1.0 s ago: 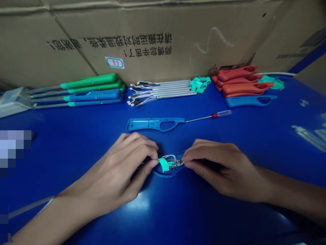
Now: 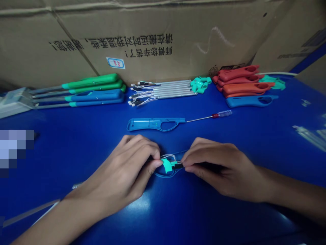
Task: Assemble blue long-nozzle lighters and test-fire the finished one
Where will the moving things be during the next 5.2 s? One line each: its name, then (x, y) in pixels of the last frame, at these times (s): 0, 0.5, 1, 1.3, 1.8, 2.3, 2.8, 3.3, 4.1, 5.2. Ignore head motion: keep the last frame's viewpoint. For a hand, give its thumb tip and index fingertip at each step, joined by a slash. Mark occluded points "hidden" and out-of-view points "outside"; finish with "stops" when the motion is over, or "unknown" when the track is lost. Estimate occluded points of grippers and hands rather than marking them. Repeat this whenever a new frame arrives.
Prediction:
left hand: (159, 164)/(160, 162) (157, 163)/(159, 160) (157, 167)/(160, 167) (156, 167)/(162, 168) (153, 170)/(160, 171) (152, 166)/(160, 168) (149, 166)/(157, 165) (152, 158)/(156, 161) (156, 162)/(162, 159) (159, 163)/(164, 160)
right hand: (189, 167)/(182, 171) (189, 166)/(184, 168) (190, 167)/(184, 169) (190, 167)/(184, 169) (189, 167)/(185, 170) (190, 166)/(184, 170) (191, 164)/(185, 166) (191, 164)/(186, 165) (190, 164)/(185, 167) (189, 167)/(186, 170)

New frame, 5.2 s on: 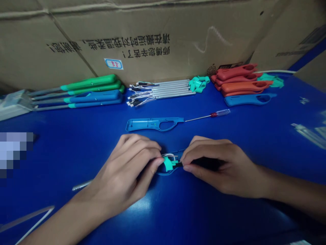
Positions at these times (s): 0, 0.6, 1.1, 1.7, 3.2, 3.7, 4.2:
left hand: (157, 163)/(162, 159) (165, 171)/(168, 164) (161, 168)/(170, 162) (159, 168)/(169, 161) (148, 172)/(166, 168) unknown

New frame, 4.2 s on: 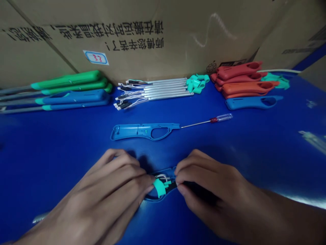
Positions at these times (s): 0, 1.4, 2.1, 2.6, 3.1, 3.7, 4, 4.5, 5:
blue lighter shell half: (169, 191) (166, 194) (167, 193) (166, 195) (165, 194) (163, 201) stops
metal nozzle with wired igniter and green trigger: (160, 186) (159, 183) (160, 184) (157, 184) (157, 184) (153, 180) stops
right hand: (184, 186)/(179, 195) (182, 190)/(174, 197) (181, 194)/(177, 202) (182, 194)/(174, 197) (183, 196)/(172, 193) (181, 199)/(160, 190) (188, 197)/(159, 192) (190, 195)/(160, 190) (191, 194)/(160, 190)

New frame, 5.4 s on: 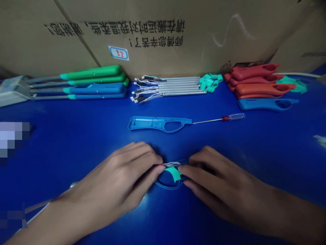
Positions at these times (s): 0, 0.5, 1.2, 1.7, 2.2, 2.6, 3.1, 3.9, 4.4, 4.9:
blue lighter shell half: (179, 184) (178, 185) (181, 179) (179, 173) (179, 174) (179, 172) (179, 172) (180, 171) (179, 171) (179, 175)
metal nozzle with wired igniter and green trigger: (172, 171) (172, 171) (173, 169) (172, 163) (171, 163) (171, 162) (171, 161) (172, 160) (172, 160) (170, 164)
left hand: (163, 169)/(165, 170) (164, 169)/(166, 170) (158, 171)/(165, 172) (158, 168)/(166, 165) (152, 163)/(167, 162) (146, 165)/(156, 161) (141, 164)/(147, 162) (143, 163)/(146, 167) (146, 164)/(147, 165) (152, 170)/(147, 162)
right hand: (194, 183)/(178, 175) (196, 180)/(181, 179) (196, 182)/(186, 169) (192, 175)/(179, 163) (191, 174)/(181, 164) (192, 173)/(182, 163) (194, 171)/(184, 163) (191, 171)/(182, 163) (192, 172)/(183, 164) (191, 178)/(184, 167)

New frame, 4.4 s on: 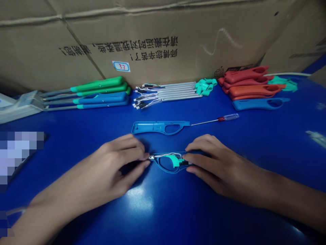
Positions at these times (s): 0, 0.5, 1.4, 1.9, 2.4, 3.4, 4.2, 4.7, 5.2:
blue lighter shell half: (180, 169) (180, 172) (186, 164) (191, 172) (190, 169) (199, 201) (200, 184) (200, 179) (201, 175)
metal nozzle with wired igniter and green trigger: (173, 159) (171, 162) (163, 168) (168, 172) (166, 168) (175, 187) (174, 177) (175, 173) (176, 169)
small clear gas tank: hidden hidden hidden outside (315, 139) (206, 146) stops
left hand: (149, 163)/(150, 165) (155, 168)/(150, 162) (165, 177)/(172, 161) (171, 183)/(178, 167) (171, 181)/(170, 161) (181, 200)/(179, 175) (154, 167)/(160, 165) (154, 160)/(159, 160) (153, 164)/(164, 151)
right hand: (191, 169)/(183, 162) (191, 174)/(184, 165) (257, 104)/(249, 102) outside (310, 140)/(317, 144) (184, 200)/(183, 211) (187, 169)/(181, 184) (184, 161)/(185, 185) (186, 157)/(182, 178)

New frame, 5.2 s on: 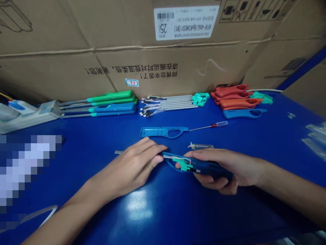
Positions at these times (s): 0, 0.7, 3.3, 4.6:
blue lighter shell half: (199, 167) (200, 169) (207, 174) (207, 173)
metal nozzle with wired igniter and green trigger: (180, 163) (181, 165) (192, 175) (192, 175)
left hand: (161, 159)/(169, 150) (159, 160)/(167, 153) (162, 173)/(162, 182) (171, 171)/(178, 174)
right hand: (187, 153)/(184, 170) (188, 158)/(183, 172) (239, 203)/(198, 185) (202, 181)/(200, 176)

